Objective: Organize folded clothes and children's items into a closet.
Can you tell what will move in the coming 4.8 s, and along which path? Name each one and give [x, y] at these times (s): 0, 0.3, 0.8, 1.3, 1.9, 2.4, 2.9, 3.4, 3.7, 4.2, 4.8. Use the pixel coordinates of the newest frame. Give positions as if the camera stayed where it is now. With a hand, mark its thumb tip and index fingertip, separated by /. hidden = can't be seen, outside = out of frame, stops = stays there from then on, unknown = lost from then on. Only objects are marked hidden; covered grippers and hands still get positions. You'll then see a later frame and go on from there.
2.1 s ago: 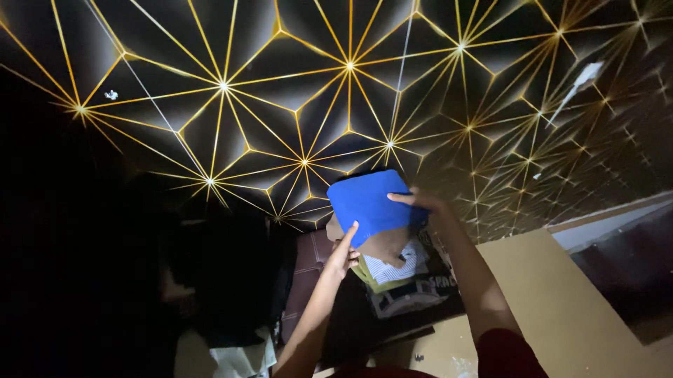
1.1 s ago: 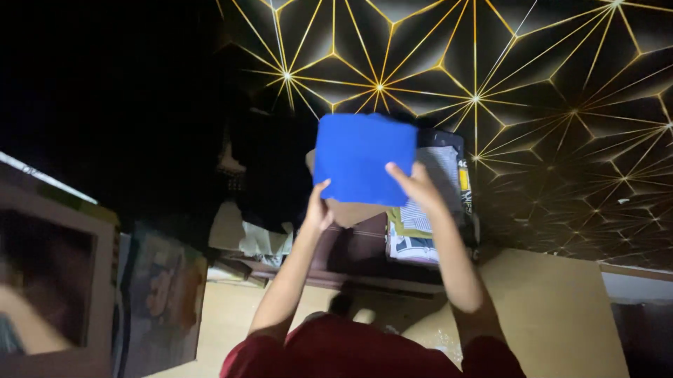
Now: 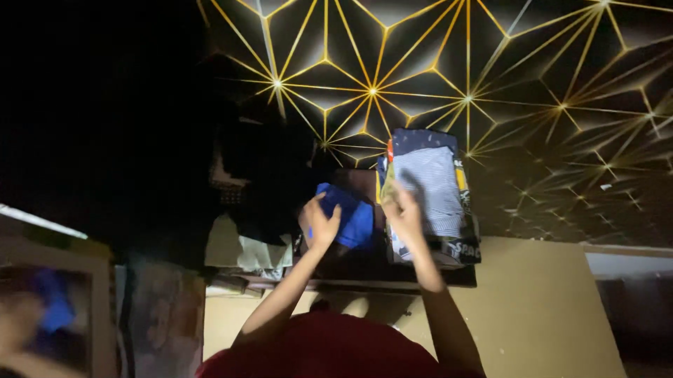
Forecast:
blue folded cloth: [347, 216] [332, 215] stops
blue-and-white striped shirt: [429, 191] [419, 184] [417, 184] [366, 238] [295, 289] outside outside outside outside outside [15, 314]
left hand: [339, 207]/[323, 193] [400, 183]/[394, 180] [387, 168]/[394, 173] [328, 205]/[341, 202] [255, 261]/[257, 253] [222, 334]/[235, 331] outside outside outside outside [40, 298]/[39, 278]
right hand: [386, 202]/[393, 181] [433, 179]/[444, 170] [428, 180]/[433, 165] [384, 224]/[371, 207] [341, 282]/[348, 259] [369, 349]/[366, 309] outside/[316, 352] outside outside outside [98, 306]/[131, 269]

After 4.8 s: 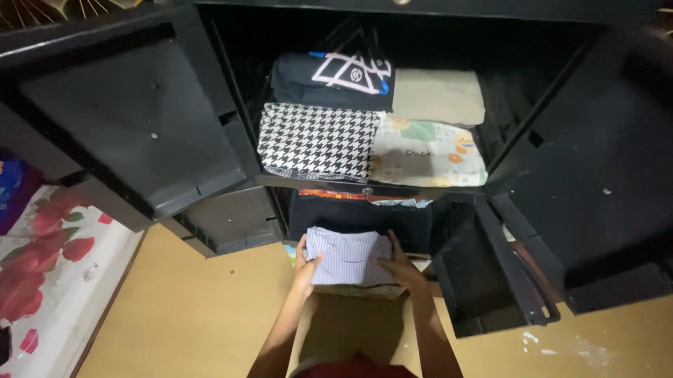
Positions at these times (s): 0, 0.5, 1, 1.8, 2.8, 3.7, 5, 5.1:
blue-and-white striped shirt: [349, 257] [337, 255] [334, 218] [333, 203] [328, 202] stops
large black closet door with mirror: [602, 184] [602, 184] [602, 184] [602, 184] [602, 184] [625, 141] [624, 158] [637, 169]
small black closet door with cartoon front: [489, 268] [489, 268] [489, 268] [489, 268] [489, 268] [489, 268] [517, 305] [522, 310]
left hand: [322, 253]/[312, 236] [315, 253]/[314, 243] [319, 228]/[315, 216] [329, 216]/[325, 200] [320, 233]/[316, 214] [637, 286]/[653, 271] [597, 244]/[612, 218] [592, 243]/[636, 209]
right hand: [377, 260]/[389, 230] [362, 262]/[365, 255] [357, 229]/[359, 221] [345, 217]/[349, 203] [362, 244]/[363, 222] [570, 317]/[606, 311] [522, 299]/[517, 281] [532, 295]/[517, 280]

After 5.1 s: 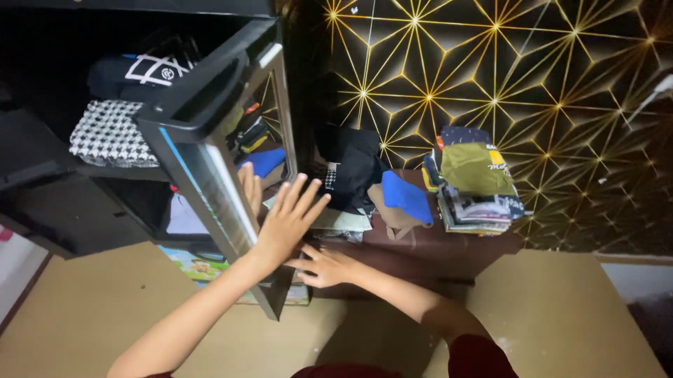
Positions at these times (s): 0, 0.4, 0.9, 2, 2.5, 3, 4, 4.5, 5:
blue folded cloth: [406, 196] [406, 196] [406, 196] [396, 213] [399, 200] [410, 207] [376, 260] [311, 317] [210, 339]
large black closet door with mirror: [226, 147] [241, 162] stops
small black closet door with cartoon front: [272, 286] [276, 262] stops
left hand: [305, 222]/[325, 191] [331, 238]/[334, 197] [397, 215]/[394, 206] [394, 211]/[387, 198] [383, 187]/[393, 190] [370, 197]/[385, 197] [333, 251]/[349, 246] [251, 307]/[276, 295] [145, 330]/[177, 327]
right hand: [302, 277]/[285, 263] [388, 242]/[373, 231] [430, 231]/[424, 218] [403, 216]/[418, 205] [440, 210]/[420, 203] [469, 201]/[444, 192] [434, 249]/[413, 243] [370, 317]/[343, 308] [251, 339]/[233, 336]

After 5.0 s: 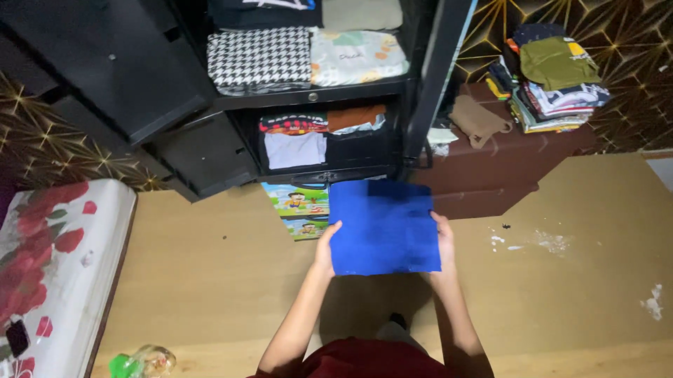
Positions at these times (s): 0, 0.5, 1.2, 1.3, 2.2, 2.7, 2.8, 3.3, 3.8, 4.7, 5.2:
blue folded cloth: [384, 228] [314, 195] [294, 155] [296, 164] [285, 115] [286, 121] [289, 121] [292, 118] [294, 131] stops
large black closet door with mirror: [440, 68] [440, 68] [440, 68] [440, 68] [440, 68] [440, 68] [440, 68] [440, 68] [440, 68] [400, 46] [378, 35]
small black closet door with cartoon front: [408, 168] [408, 168] [408, 168] [408, 168] [408, 168] [408, 168] [408, 168] [408, 168] [408, 168] [390, 175] [390, 159]
left hand: [339, 223]/[356, 222] [289, 197]/[305, 196] [290, 168]/[278, 161] [291, 169]/[281, 163] [295, 145]/[286, 131] [296, 147]/[280, 132] [297, 148]/[282, 133] [298, 165]/[294, 145] [290, 177]/[293, 157] [409, 153]/[403, 138] [489, 129]/[484, 114]
right hand: [433, 213]/[417, 214] [353, 186]/[342, 191] [324, 179]/[322, 172] [325, 177]/[328, 178] [302, 145]/[309, 127] [301, 148]/[311, 132] [297, 145]/[303, 128] [306, 155]/[302, 137] [321, 166]/[315, 151] [407, 186]/[397, 170] [539, 139]/[533, 128]

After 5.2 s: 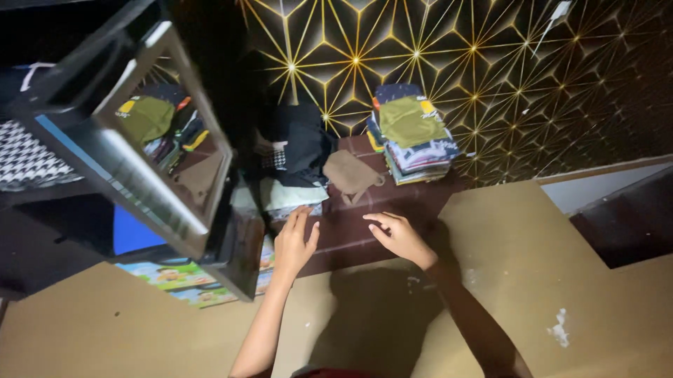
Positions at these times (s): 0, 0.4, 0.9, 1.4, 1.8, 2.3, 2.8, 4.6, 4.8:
black garment: [305, 155] [305, 155] [305, 155] [305, 155] [331, 158] [333, 152] [334, 121] [374, 78] [373, 81]
left hand: [316, 224]/[310, 209] [345, 196]/[342, 183] [329, 171]/[317, 157] [331, 182]/[320, 172] [320, 148]/[308, 149] [328, 132]/[328, 127] [334, 86]/[326, 74] [360, 92]/[346, 84] [332, 101]/[330, 99]
right hand: [370, 228]/[365, 216] [386, 184]/[383, 178] [368, 166]/[373, 147] [359, 177]/[361, 161] [359, 174]/[359, 159] [342, 140]/[340, 118] [340, 90]/[340, 95] [381, 20]/[383, 29] [378, 19]/[380, 26]

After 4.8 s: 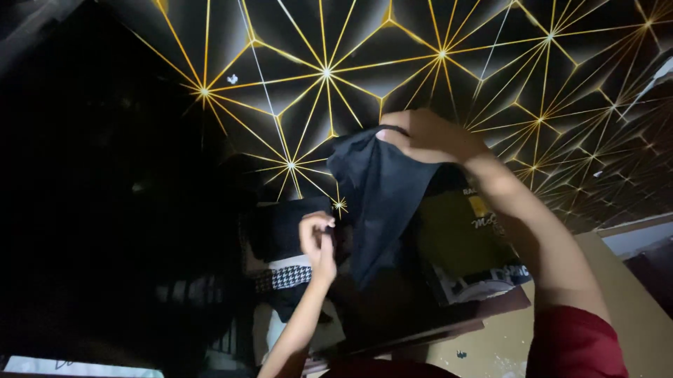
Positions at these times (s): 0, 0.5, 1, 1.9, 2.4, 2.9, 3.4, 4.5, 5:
black garment: [381, 200] [373, 179] [414, 176] [392, 178] [365, 174] [338, 169] [337, 168] [420, 241] [360, 331]
left hand: [328, 229]/[326, 222] [350, 238]/[378, 230] [331, 222]/[366, 213] [349, 136]/[344, 127] [333, 132]/[320, 117] [330, 145]/[315, 119] [326, 167]/[311, 119] [360, 227]/[349, 221] [339, 305]/[333, 303]
right hand: [380, 136]/[384, 137] [381, 84]/[391, 96] [457, 63]/[450, 74] [366, 118]/[356, 119] [380, 105]/[368, 95] [339, 182]/[326, 139] [339, 163]/[330, 137] [408, 188]/[398, 176] [372, 277]/[366, 265]

